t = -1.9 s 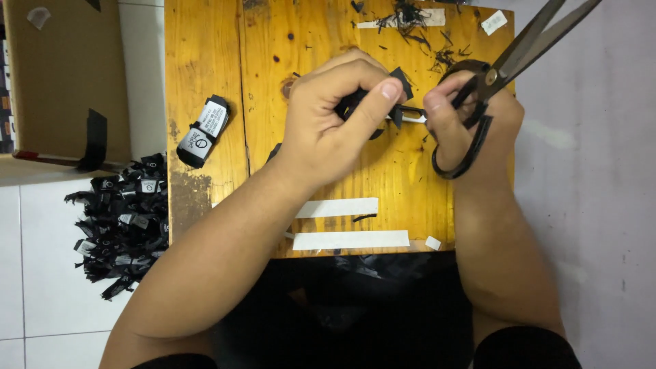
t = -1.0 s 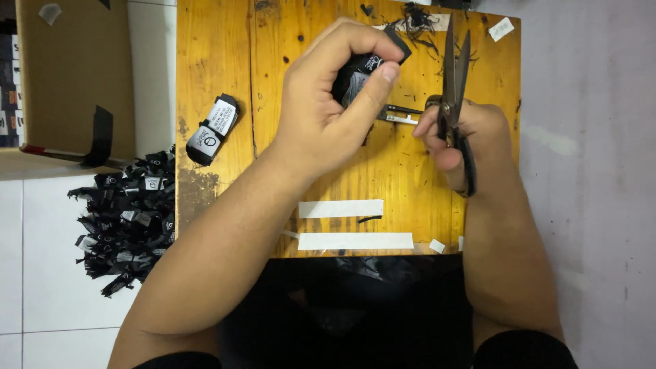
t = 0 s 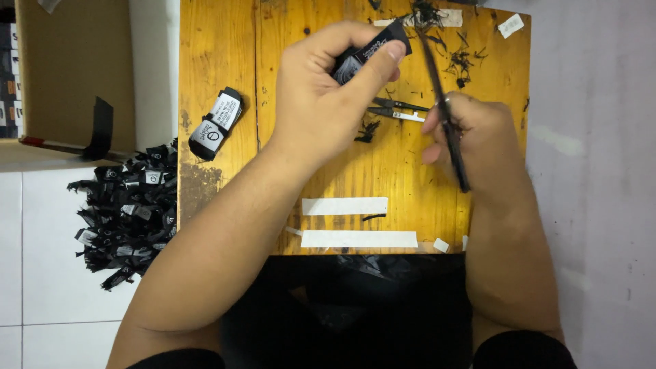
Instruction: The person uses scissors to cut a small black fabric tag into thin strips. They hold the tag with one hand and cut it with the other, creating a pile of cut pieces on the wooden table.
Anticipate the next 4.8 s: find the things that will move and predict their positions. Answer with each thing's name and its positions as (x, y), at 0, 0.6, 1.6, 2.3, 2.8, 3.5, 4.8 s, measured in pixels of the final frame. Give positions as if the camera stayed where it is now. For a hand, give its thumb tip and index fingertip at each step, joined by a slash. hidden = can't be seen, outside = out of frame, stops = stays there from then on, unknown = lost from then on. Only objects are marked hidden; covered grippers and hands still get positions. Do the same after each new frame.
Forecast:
large black-handled scissors: (443, 103) (430, 113) (425, 108) (424, 108) (446, 101) (471, 94) (505, 84)
bundle of black fabric tags: (371, 55) (382, 75) (383, 81) (379, 80) (382, 76) (396, 85) (430, 104)
left hand: (399, 48)/(395, 63) (402, 62)/(401, 80) (405, 69)/(399, 91) (400, 66)/(395, 88) (402, 62)/(401, 80) (416, 76)/(438, 23) (404, 104)/(434, 84)
right hand: (436, 133)/(427, 137) (405, 156)/(417, 145) (422, 158)/(413, 148) (412, 156)/(420, 151) (437, 149)/(417, 130) (461, 135)/(422, 113) (429, 110)/(444, 82)

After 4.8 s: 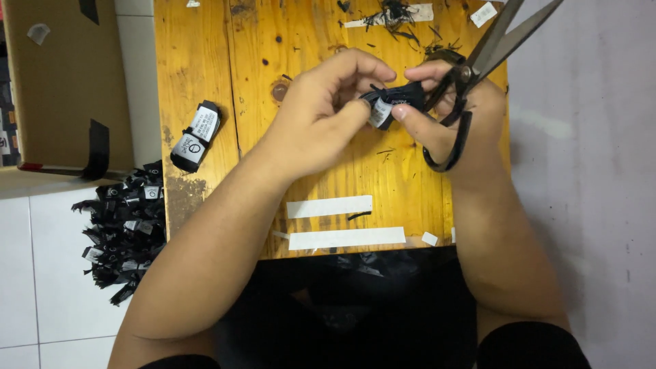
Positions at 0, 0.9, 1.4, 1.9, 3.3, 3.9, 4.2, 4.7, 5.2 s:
large black-handled scissors: (466, 75) (504, 57) (491, 55) hidden (405, 31) (445, 67) (443, 79) (464, 67) (424, 77)
bundle of black fabric tags: (394, 101) (396, 99) (413, 95) (445, 190) hidden hidden hidden hidden hidden
bundle of black fabric tags: hidden hidden hidden (234, 72) (364, 80) (378, 118) (373, 122) (379, 117) (318, 84)
left hand: (365, 104)/(391, 81) (381, 109)/(392, 60) (392, 99)/(419, 71) (419, 216)/(426, 205) (358, 93)/(349, 37) (375, 115)/(367, 79) (374, 115)/(371, 89) (370, 109)/(364, 91) (303, 57)/(312, 50)
right hand: (397, 107)/(408, 78) (438, 80)/(434, 62) (477, 23)/(479, 38) outside (362, 84)/(377, 28) (381, 116)/(391, 66) (379, 128)/(390, 78) (391, 105)/(406, 62) (384, 101)/(405, 77)

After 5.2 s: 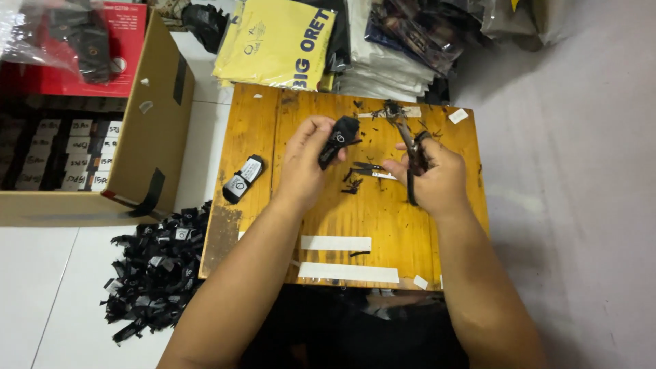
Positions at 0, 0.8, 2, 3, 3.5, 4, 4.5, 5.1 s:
large black-handled scissors: (412, 149) (417, 156) (390, 160) (385, 164) (382, 162) (379, 160) stops
bundle of black fabric tags: (338, 140) (371, 154) (334, 135) (335, 137) (339, 138) (336, 137) stops
left hand: (329, 129)/(335, 125) (372, 161)/(369, 145) (336, 135)/(347, 135) (338, 137)/(346, 146) (342, 139)/(351, 145) (339, 137)/(347, 142) stops
right hand: (384, 163)/(399, 148) (374, 163)/(388, 147) (374, 181)/(403, 177) (366, 192)/(402, 180) (362, 191)/(397, 181) (356, 187)/(392, 173) stops

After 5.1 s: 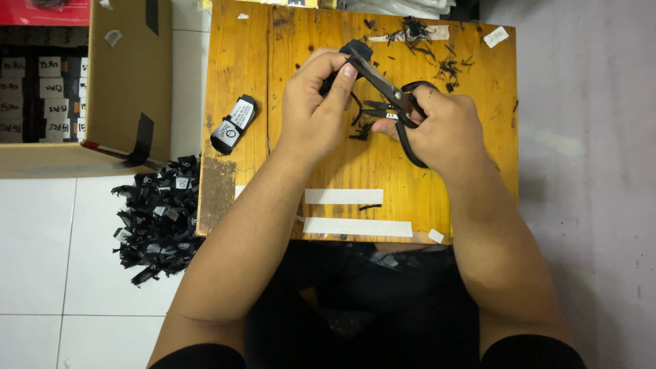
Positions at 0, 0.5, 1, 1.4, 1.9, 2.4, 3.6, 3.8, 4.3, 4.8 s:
large black-handled scissors: (397, 96) (397, 95) (398, 95) (399, 95) (401, 99) (400, 99) (437, 83) (469, 75) (457, 86) (452, 99)
bundle of black fabric tags: (345, 65) (345, 64) (345, 63) (347, 63) (347, 66) (353, 70) (354, 76) (371, 80) (381, 88) (379, 88)
left hand: (350, 66)/(360, 75) (350, 65)/(359, 78) (349, 64)/(355, 82) (347, 63)/(355, 81) (350, 66)/(360, 78) (356, 71)/(364, 86) (361, 85)/(350, 94) (370, 94)/(368, 82) (377, 104)/(388, 70) (385, 92)/(391, 90)
right hand: (371, 133)/(411, 116) (370, 134)/(413, 114) (372, 133)/(418, 117) (374, 131)/(421, 118) (376, 131)/(419, 123) (370, 134)/(419, 124) (404, 96)/(418, 95) (407, 93)/(420, 85) (400, 93)/(414, 83) (393, 106)/(407, 93)

